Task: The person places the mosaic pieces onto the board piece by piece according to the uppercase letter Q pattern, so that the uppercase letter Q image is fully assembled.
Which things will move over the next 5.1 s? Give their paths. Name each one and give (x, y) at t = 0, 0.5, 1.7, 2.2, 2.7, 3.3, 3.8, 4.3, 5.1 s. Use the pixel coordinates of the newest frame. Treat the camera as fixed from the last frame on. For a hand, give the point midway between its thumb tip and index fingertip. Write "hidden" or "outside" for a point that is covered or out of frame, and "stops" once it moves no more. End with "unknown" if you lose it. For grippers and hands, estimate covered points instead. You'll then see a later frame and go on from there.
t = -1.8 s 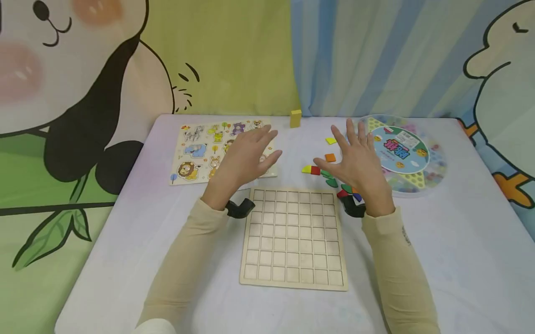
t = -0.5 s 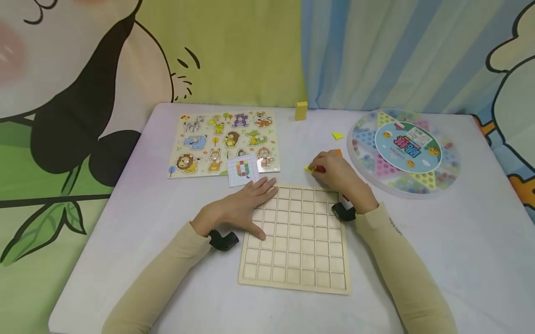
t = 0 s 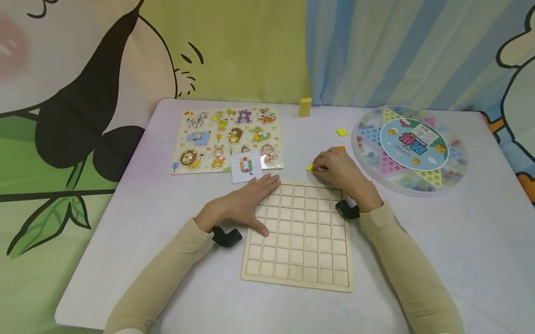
yellow quarter-circle tile: (310, 168) (298, 180) (286, 203) stops
red square tile: (325, 165) (325, 165) (325, 165) (325, 165) (325, 165) (325, 166) (326, 164) (326, 166) (319, 176)
right hand: (312, 172) (301, 185) (289, 209) (288, 206) (289, 205) (318, 169) (324, 166) (325, 169) (318, 179)

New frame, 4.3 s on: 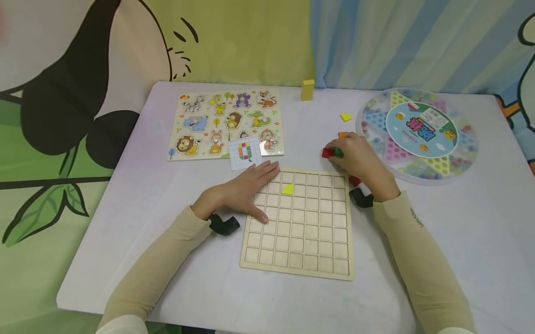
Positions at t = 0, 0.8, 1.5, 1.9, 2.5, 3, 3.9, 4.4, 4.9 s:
red square tile: (328, 153) (321, 163) (302, 190) stops
right hand: (327, 156) (320, 166) (301, 195) (301, 197) (297, 194) (297, 193) (347, 121) (346, 121) (344, 126)

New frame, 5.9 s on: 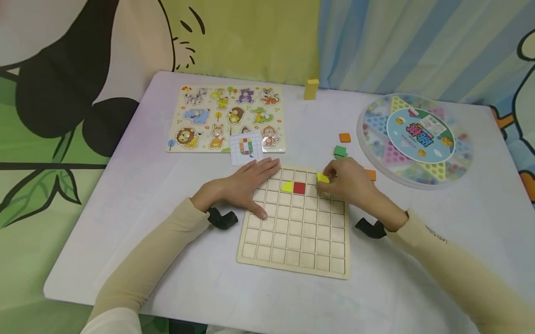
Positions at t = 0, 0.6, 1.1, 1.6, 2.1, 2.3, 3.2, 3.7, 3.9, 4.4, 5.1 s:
yellow quarter-circle tile: (323, 178) (312, 189) stops
orange square tile: (345, 137) (345, 137) (345, 137) (345, 137) (345, 137) (345, 137) (345, 137) (343, 137) (344, 137) (344, 138) (342, 148)
right hand: (320, 181) (310, 194) (309, 192) (310, 193) (312, 190) (312, 190) (349, 163) (344, 140) (343, 138) (343, 139) (341, 151)

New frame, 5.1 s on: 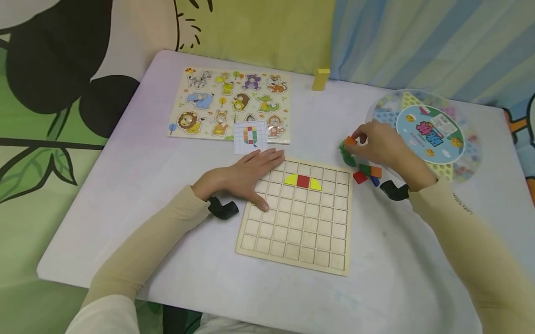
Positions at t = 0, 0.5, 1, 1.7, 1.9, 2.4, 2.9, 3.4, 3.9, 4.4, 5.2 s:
orange square tile: (350, 143) (323, 166) (296, 186) (288, 191) stops
right hand: (348, 145) (322, 170) (293, 189) (286, 196) (285, 197) (286, 196) (298, 203) (330, 187) (365, 174) (379, 176) (376, 172)

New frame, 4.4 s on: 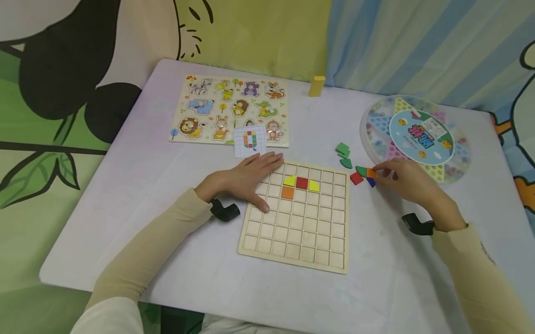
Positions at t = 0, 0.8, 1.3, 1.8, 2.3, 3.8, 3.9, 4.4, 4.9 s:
orange square tile: (372, 173) (372, 170) (370, 171) (355, 176) (330, 186) (285, 205) stops
right hand: (374, 177) (372, 173) (370, 174) (355, 179) (328, 191) (285, 211) stops

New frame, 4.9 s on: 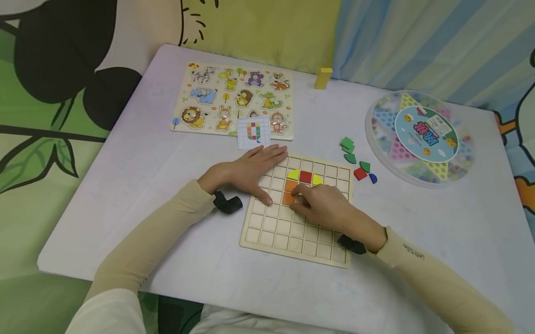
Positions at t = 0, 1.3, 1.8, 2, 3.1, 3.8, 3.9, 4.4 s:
green quarter-circle tile: (350, 159) (350, 159) (349, 159) (351, 159) (346, 165) (321, 184) (314, 189) (292, 208)
right hand: (290, 202) (356, 162) (352, 161) (354, 163) (348, 170) (324, 189) (317, 193) (295, 212)

